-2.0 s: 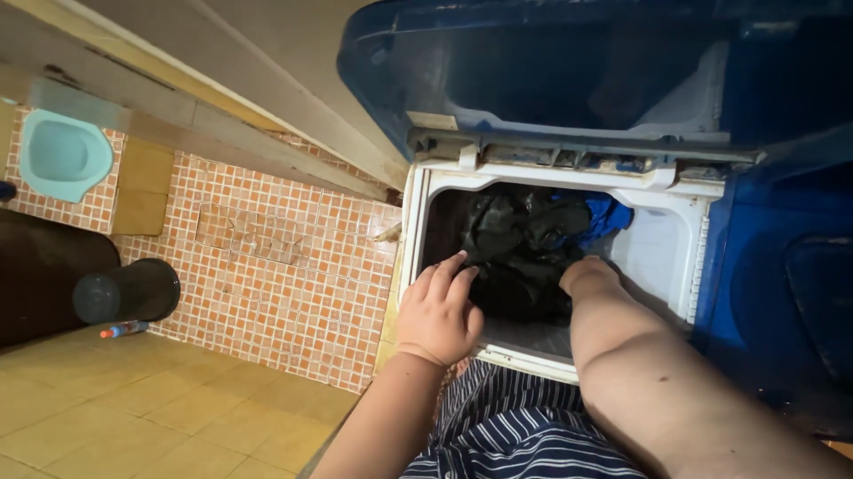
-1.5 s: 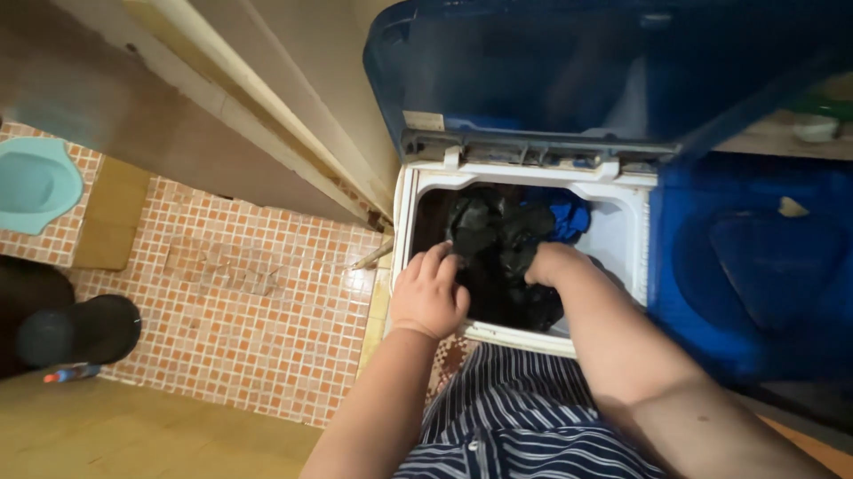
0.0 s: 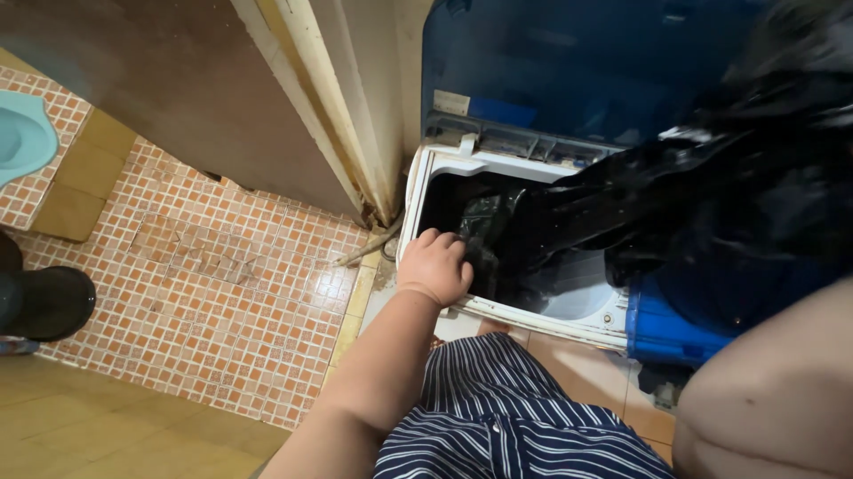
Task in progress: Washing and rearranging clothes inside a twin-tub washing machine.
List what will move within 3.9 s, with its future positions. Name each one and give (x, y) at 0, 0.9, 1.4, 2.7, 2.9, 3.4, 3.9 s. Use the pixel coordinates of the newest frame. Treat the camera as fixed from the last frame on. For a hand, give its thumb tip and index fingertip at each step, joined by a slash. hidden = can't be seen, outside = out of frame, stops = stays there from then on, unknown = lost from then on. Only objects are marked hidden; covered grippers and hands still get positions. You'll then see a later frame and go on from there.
shiny black garment: (680, 186) (516, 248) (507, 240) stops
left hand: (466, 263)/(459, 254) (460, 261)/(457, 246) (462, 258)/(459, 243) (456, 254)/(460, 229) stops
right hand: (761, 154)/(779, 110) (522, 232)/(516, 206) (541, 265)/(547, 239) (553, 274)/(562, 251) stops

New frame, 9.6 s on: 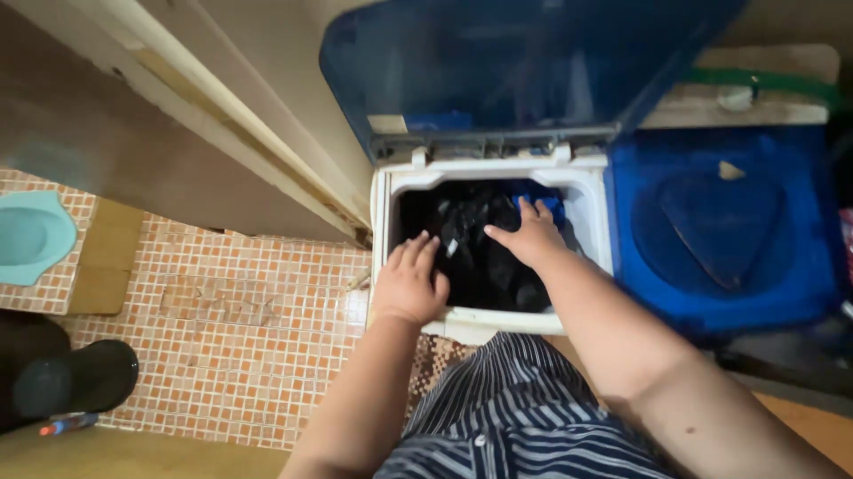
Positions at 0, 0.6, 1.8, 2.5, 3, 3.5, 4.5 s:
bright blue garment: (544, 206) (530, 208) (503, 224) (501, 229) (505, 258) (508, 228) (454, 237)
right hand: (487, 230)/(526, 196) (500, 234)/(513, 207) (518, 251)/(519, 250) (511, 227)/(512, 218) (525, 293)/(518, 281) (448, 249)/(455, 247) (490, 235)/(492, 225)

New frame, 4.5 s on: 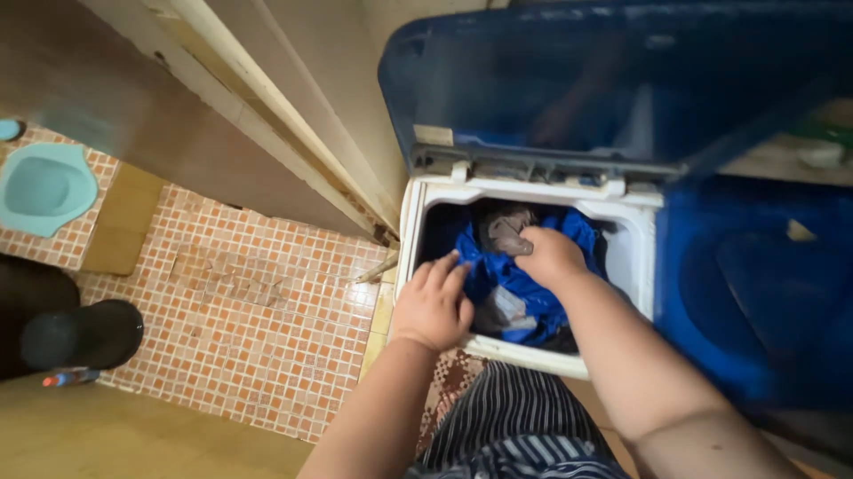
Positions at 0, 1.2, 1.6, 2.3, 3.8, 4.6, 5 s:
taupe garment: (507, 232) (536, 305) stops
dark gray garment: hidden hidden hidden (490, 244) (518, 293) (532, 302) (520, 275)
right hand: (518, 262)/(521, 251) (525, 232)/(524, 224) (464, 230)/(467, 210) (511, 259)/(513, 243) (555, 299)/(544, 283) (581, 324)/(585, 312) (551, 253)/(564, 232)

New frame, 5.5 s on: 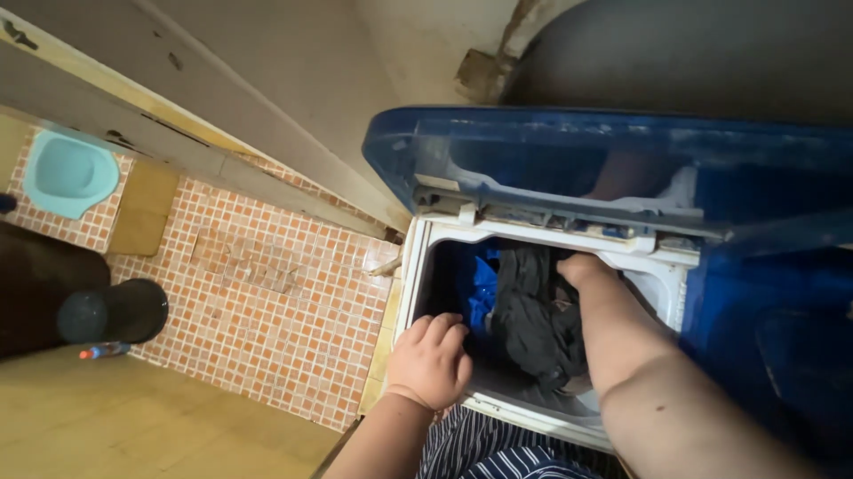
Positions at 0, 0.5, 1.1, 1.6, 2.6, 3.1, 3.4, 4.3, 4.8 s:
bright blue garment: (481, 289) (481, 289) (602, 353) (555, 344) stops
dark gray garment: (536, 322) (536, 322) (536, 322) (498, 307) (510, 322) (510, 322) (510, 322) outside outside
reddish-brown garment: hidden hidden hidden hidden hidden (596, 272) (593, 290) (670, 391) (763, 429)
right hand: (555, 263)/(572, 243) (566, 276)/(578, 263) (582, 384)/(597, 360) (483, 335)/(503, 314) (584, 261)/(599, 284) (572, 281)/(593, 296) (572, 325)/(590, 317) (750, 432)/(807, 440) outside

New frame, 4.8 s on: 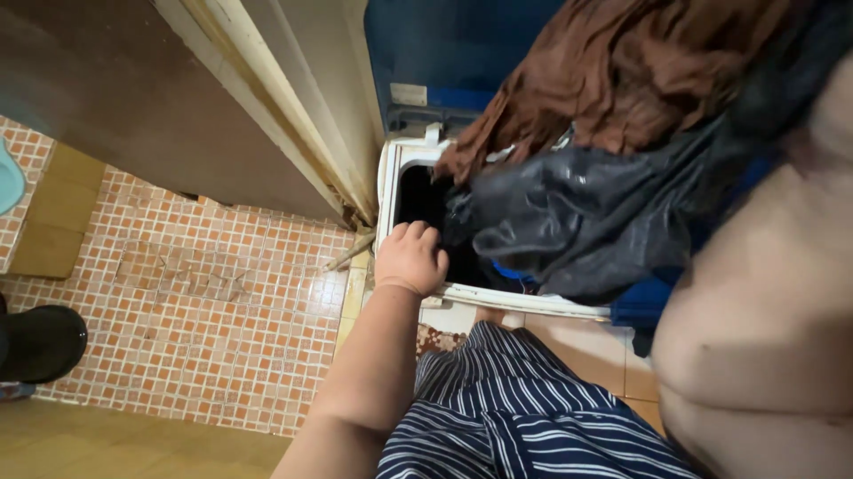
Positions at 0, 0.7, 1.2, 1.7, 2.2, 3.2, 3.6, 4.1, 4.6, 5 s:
dark gray garment: (606, 213) (503, 238) stops
reddish-brown garment: (626, 73) (466, 209) stops
left hand: (441, 250)/(433, 239) (439, 250)/(432, 239) (436, 248)/(432, 239) (436, 250)/(438, 225) (435, 249)/(436, 222) (432, 250)/(435, 225) (433, 250)/(434, 226) stops
right hand: (671, 59)/(689, 25) (522, 255)/(531, 222) (533, 259)/(544, 235) (534, 260)/(543, 233) (537, 260)/(542, 235) (539, 264)/(542, 239) (537, 265)/(541, 237) (537, 265)/(541, 239) stops

